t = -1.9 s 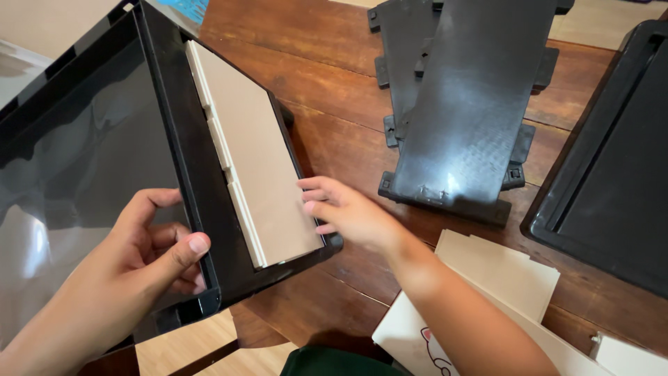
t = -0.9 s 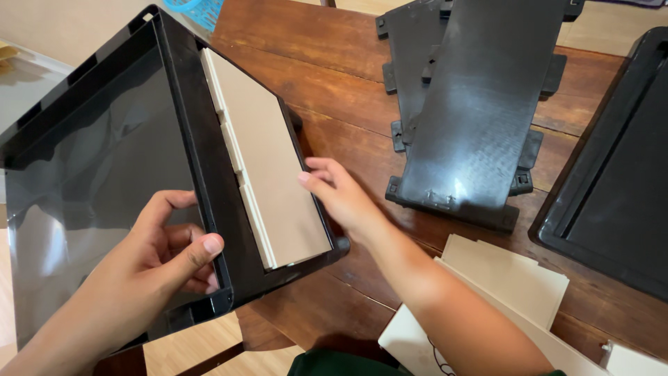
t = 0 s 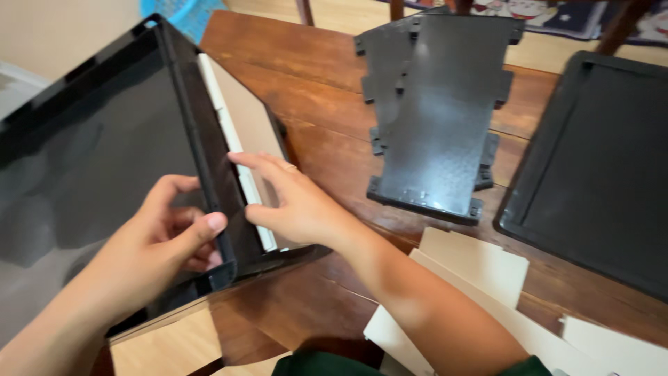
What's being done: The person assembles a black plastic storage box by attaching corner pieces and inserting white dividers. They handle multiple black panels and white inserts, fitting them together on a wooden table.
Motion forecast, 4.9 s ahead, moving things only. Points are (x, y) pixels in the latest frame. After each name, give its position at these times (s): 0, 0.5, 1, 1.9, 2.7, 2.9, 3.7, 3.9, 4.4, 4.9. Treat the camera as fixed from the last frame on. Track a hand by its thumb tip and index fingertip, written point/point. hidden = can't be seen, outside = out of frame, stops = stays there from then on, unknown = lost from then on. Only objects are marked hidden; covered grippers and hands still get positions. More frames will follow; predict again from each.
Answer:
black plastic box frame (base with two side walls): (273, 261) (264, 266) (260, 267) (265, 268) (248, 277) (245, 271) (315, 223) (305, 211) (264, 211) (165, 241)
glossy black slotted top tray: (99, 178) (87, 172) (91, 178) (99, 181) (71, 143) (73, 138) (294, 117) (266, 100) (219, 105) (140, 123)
plain white plastic panel: (245, 141) (246, 151) (245, 150) (248, 153) (223, 161) (230, 148) hidden hidden hidden hidden
left hand: (214, 218)/(209, 196) (202, 221)/(199, 200) (196, 223)/(194, 204) (201, 224)/(196, 204) (93, 201)/(91, 149) (73, 189)/(80, 130) (186, 218)/(197, 211) (213, 208)/(224, 198) (184, 203)/(189, 196) (100, 277)/(66, 240)
right hand: (250, 211)/(230, 154) (239, 220)/(240, 158) (235, 219)/(236, 152) (236, 216)/(240, 146) (292, 204)/(286, 196) (299, 200)/(296, 187) (354, 200)/(353, 196) (331, 207)/(337, 201) (289, 193)/(307, 175) (363, 149)/(363, 115)

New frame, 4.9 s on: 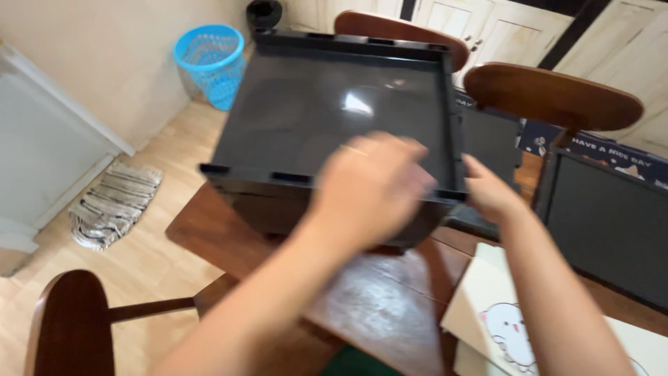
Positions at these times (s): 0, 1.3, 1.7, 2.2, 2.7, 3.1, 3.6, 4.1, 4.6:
black plastic box frame (base with two side walls): (292, 212) (328, 217) (304, 221) (217, 230) (264, 226) (267, 231) (283, 258) stops
glossy black slotted top tray: (339, 113) (333, 111) (341, 114) (285, 127) (319, 127) (348, 145) (394, 177) (392, 173) (393, 163)
plain white plastic panel: hidden (490, 278) (472, 308) stops
left hand: (409, 177)/(397, 148) (194, 176)/(211, 174) (254, 194)/(252, 178) (249, 189)/(233, 172) (373, 233)/(344, 210) (380, 215)/(311, 198) (383, 215)/(322, 199) (385, 216)/(324, 199) (383, 214)/(322, 192)
right hand: (453, 175)/(449, 155) (536, 295)/(539, 292) (352, 216)/(356, 182) (252, 201)/(246, 155) (411, 214)/(428, 188) (380, 218)/(410, 197) (419, 228)/(417, 199) (424, 232)/(416, 203) (444, 196)/(431, 159)

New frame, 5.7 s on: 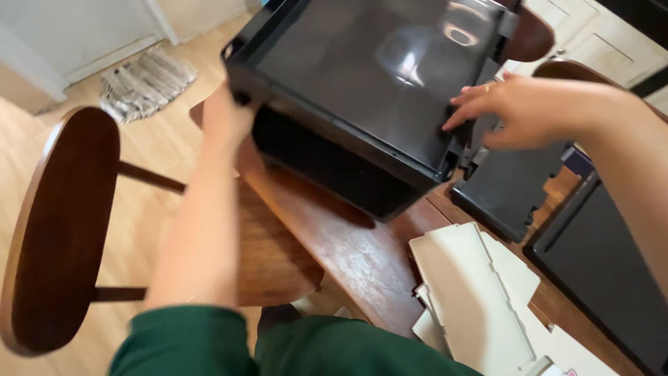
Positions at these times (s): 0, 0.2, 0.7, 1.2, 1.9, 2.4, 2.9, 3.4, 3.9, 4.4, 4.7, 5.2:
black plastic box frame (base with two side walls): (334, 167) (340, 161) (310, 143) (308, 147) (382, 161) (368, 96) (368, 96) (368, 96) (368, 96) (368, 96) (368, 96) (358, 92)
glossy black slotted top tray: (376, 68) (375, 60) (388, 98) (396, 101) (390, 74) (376, 48) (384, 42) (592, 25) outside (660, 277) (627, 253) (627, 253)
plain white plastic panel: (472, 301) (472, 301) (472, 301) (472, 301) (472, 301) (472, 301) (472, 301) (472, 301) (472, 301) (472, 301) (472, 301) (530, 299)
left hand: (259, 101)/(237, 82) (309, 136)/(296, 126) (372, 178)/(357, 162) (365, 174)/(353, 161) (301, 143)/(295, 134) (386, 147)/(374, 122) (398, 149)/(402, 119) (406, 150)/(412, 107) (440, 154)/(447, 129) (453, 159)/(461, 137) (424, 153)/(441, 116) (392, 156)/(400, 138)
right hand: (477, 138)/(443, 118) (453, 148)/(439, 119) (396, 169)/(398, 133) (368, 184)/(376, 153) (503, 123)/(501, 82) (481, 108)/(495, 81) (456, 132)/(496, 101) (603, 144)/outside (637, 318)/outside (568, 340)/(601, 357) (523, 317)/(545, 307) (574, 295)/(573, 295)

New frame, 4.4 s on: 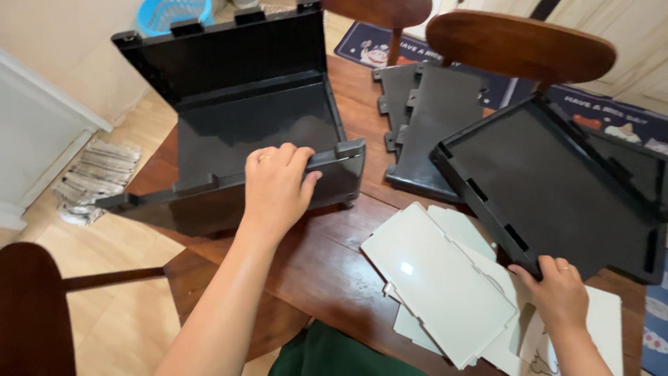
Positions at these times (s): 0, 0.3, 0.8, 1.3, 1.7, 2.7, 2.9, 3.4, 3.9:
black plastic box frame (base with two side walls): (256, 131) (256, 131) (234, 134) (259, 184) (277, 171) (268, 160) stops
glossy black slotted top tray: (548, 188) (512, 181) stops
plain white plastic panel: (438, 284) (438, 284) (454, 262) (399, 6) (343, 26) (338, 99) (340, 98) stops
left hand: (317, 175)/(311, 155) (288, 183)/(284, 145) (260, 199)/(264, 177) (293, 144)/(300, 132) (311, 23)/(302, 9) (325, 18)/(325, 3) (325, 20)/(324, 3) (324, 21)/(322, 8) (339, 30)/(346, 2)
right hand: (512, 269)/(542, 272) (465, 268)/(482, 249) (490, 235)/(491, 233) (475, 16)/(481, 4) outside (363, 75)/(376, 68) (362, 75)/(375, 72) (363, 79)/(376, 75) (356, 77)/(373, 79)

